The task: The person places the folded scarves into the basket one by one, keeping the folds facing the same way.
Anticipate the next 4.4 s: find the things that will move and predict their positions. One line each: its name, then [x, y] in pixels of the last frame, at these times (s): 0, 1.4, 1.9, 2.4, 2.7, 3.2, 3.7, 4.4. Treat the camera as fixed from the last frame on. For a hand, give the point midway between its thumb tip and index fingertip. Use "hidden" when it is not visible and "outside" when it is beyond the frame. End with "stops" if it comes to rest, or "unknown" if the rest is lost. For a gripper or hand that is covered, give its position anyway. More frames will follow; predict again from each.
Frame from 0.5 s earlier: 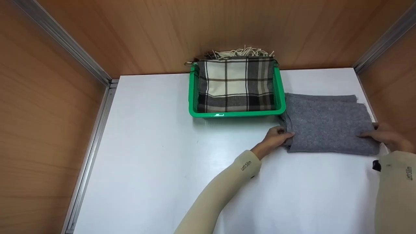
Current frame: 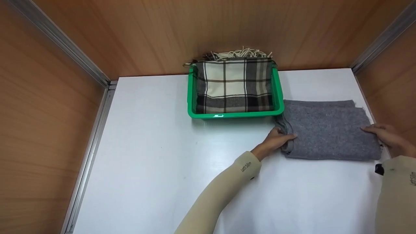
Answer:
folded gray scarf: [329, 131] [352, 140] [350, 130] [318, 113] [302, 106] [278, 94] [276, 95] [273, 96]
left hand: [288, 133] [303, 147] [301, 136] [271, 114] [254, 108] [231, 99] [226, 98] [223, 100]

